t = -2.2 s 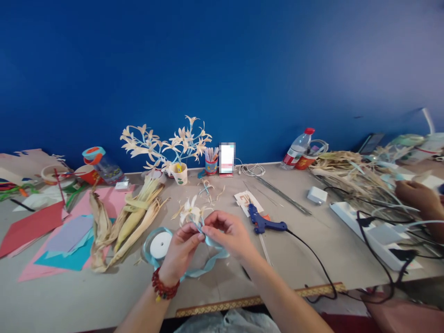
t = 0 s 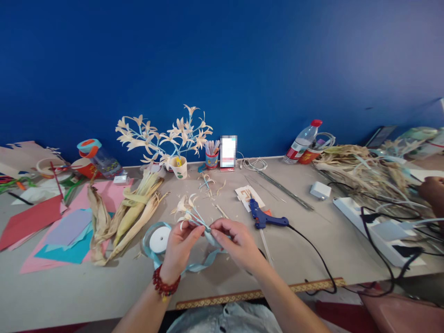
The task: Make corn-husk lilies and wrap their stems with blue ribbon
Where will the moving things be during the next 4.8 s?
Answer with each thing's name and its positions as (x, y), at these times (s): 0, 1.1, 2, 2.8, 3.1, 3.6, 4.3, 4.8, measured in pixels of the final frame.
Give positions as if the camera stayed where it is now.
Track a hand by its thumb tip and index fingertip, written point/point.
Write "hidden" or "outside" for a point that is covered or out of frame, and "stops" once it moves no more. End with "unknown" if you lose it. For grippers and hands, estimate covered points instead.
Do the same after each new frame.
light blue ribbon: (206, 260) (206, 260) (205, 260) (206, 259) (205, 261) (205, 261) (207, 260) (226, 240)
right hand: (212, 231)/(210, 237) (211, 231)/(203, 230) (209, 234)/(205, 235) (208, 232)/(208, 233) (206, 242)/(210, 225) (214, 239)/(210, 244) (219, 243)/(215, 248) (254, 238)/(247, 228)

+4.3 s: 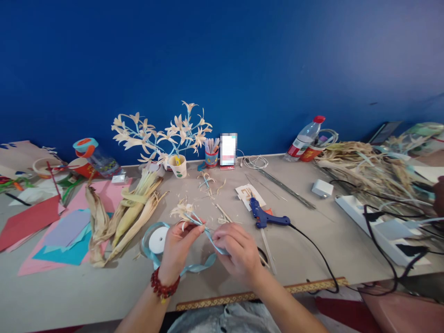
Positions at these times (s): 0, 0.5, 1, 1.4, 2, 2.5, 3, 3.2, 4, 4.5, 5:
light blue ribbon: (207, 262) (227, 241) (222, 240) (223, 242) (214, 247) stops
blue hot glue gun: (264, 216) (264, 216) (262, 215) (271, 202) (262, 249) (250, 253) stops
left hand: (203, 226)/(202, 222) (206, 228)/(205, 225) (207, 229)/(206, 226) (208, 232)/(208, 230) (208, 230)/(207, 225) stops
right hand: (219, 245)/(215, 250) (255, 239)/(248, 229) (276, 223)/(262, 210) (275, 210)/(268, 202) (263, 259)/(254, 250) (256, 262)/(246, 254) (253, 261)/(247, 256) (253, 262)/(247, 256) (256, 263)/(252, 257) stops

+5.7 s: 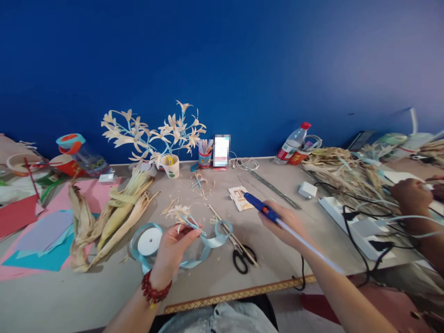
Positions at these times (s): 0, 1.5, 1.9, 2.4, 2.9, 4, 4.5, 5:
light blue ribbon: (211, 242) (204, 258) (206, 255) (207, 253) (205, 255) (202, 252) (198, 263) (201, 251)
left hand: (200, 230)/(199, 226) (204, 233)/(204, 230) (204, 237)/(204, 235) (204, 240)/(204, 239) (203, 241)/(202, 242) (194, 224)/(189, 224) (197, 225)/(193, 223) (198, 227)/(194, 225)

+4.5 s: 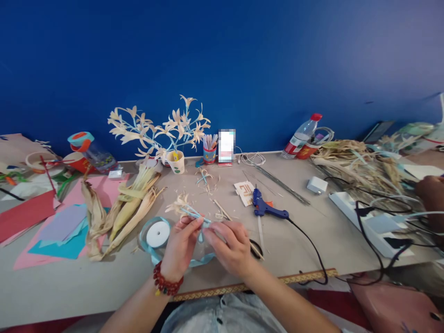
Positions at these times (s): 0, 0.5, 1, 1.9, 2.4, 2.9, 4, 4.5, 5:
corn-husk lily sprig with blue stems: (187, 209) (187, 210) (187, 214) (195, 224) (193, 226) (192, 220) (189, 213) (187, 209) (191, 209)
light blue ribbon: (204, 255) (207, 244) (213, 243) (226, 245) (228, 252) (220, 246) (222, 247) (222, 245) (226, 245)
left hand: (202, 219)/(198, 217) (204, 220)/(200, 219) (204, 223)/(203, 219) (214, 235)/(215, 239) (212, 240)/(212, 245) (209, 229)/(205, 225) (206, 231)/(205, 225) (205, 226)/(206, 225) (205, 232)/(208, 235)
right hand: (215, 233)/(205, 231) (213, 234)/(208, 237) (222, 231)/(216, 237) (218, 239)/(224, 234) (219, 244)/(221, 237) (219, 229)/(223, 235) (212, 231)/(218, 231) (214, 228)/(219, 230) (214, 235)/(218, 234)

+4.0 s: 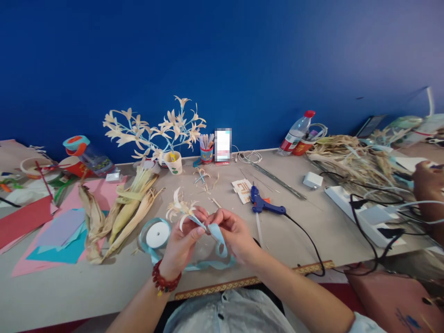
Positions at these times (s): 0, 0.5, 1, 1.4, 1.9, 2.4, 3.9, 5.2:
corn-husk lily sprig with blue stems: (187, 212) (185, 209) (189, 208) (186, 212) (180, 215) (185, 224) (174, 243) (161, 211)
light blue ribbon: (220, 244) (220, 242) (224, 242) (216, 253) (220, 245) (216, 247) (225, 253) (207, 246)
left hand: (205, 229)/(203, 224) (203, 225)/(204, 223) (204, 230)/(206, 233) (205, 225)/(204, 224) (203, 224)/(203, 223) (208, 229)/(207, 228) (206, 242)/(203, 241) (189, 213)/(187, 214)
right hand: (210, 228)/(216, 229) (212, 226)/(217, 227) (212, 232)/(216, 231) (211, 229)/(216, 231) (211, 226)/(218, 232) (213, 231)/(212, 227) (208, 236)/(211, 239) (222, 245)/(219, 232)

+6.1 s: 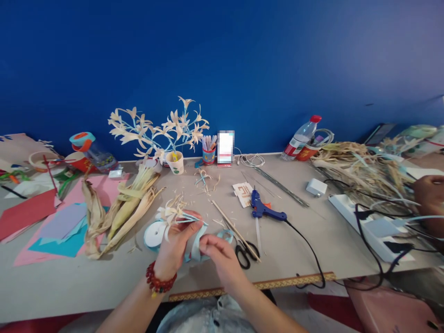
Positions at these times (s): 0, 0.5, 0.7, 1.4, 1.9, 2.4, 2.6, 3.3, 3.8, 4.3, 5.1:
corn-husk lily sprig with blue stems: (176, 215) (182, 212) (179, 212) (181, 215) (187, 215) (190, 216) (190, 215) (186, 215) (185, 214) stops
light blue ribbon: (197, 245) (207, 241) (200, 246) (204, 247) (203, 250) (202, 250) (201, 249) (200, 249) stops
single corn-husk lily: (204, 179) (204, 179) (199, 175) (208, 200) (217, 215) (213, 212) (209, 219) (203, 214) (197, 212) stops
left hand: (200, 222)/(197, 218) (202, 225)/(200, 223) (201, 227)/(199, 224) (201, 230)/(200, 226) (208, 237)/(206, 234) (209, 235)/(207, 230) (209, 235)/(207, 230) (206, 231)/(206, 229) stops
right hand: (200, 250)/(201, 260) (211, 182)/(210, 186) (196, 174)/(196, 174) (216, 212)/(211, 215) (219, 234)/(213, 232) (212, 232)/(216, 229) (212, 231)/(212, 229) (208, 231)/(209, 234) stops

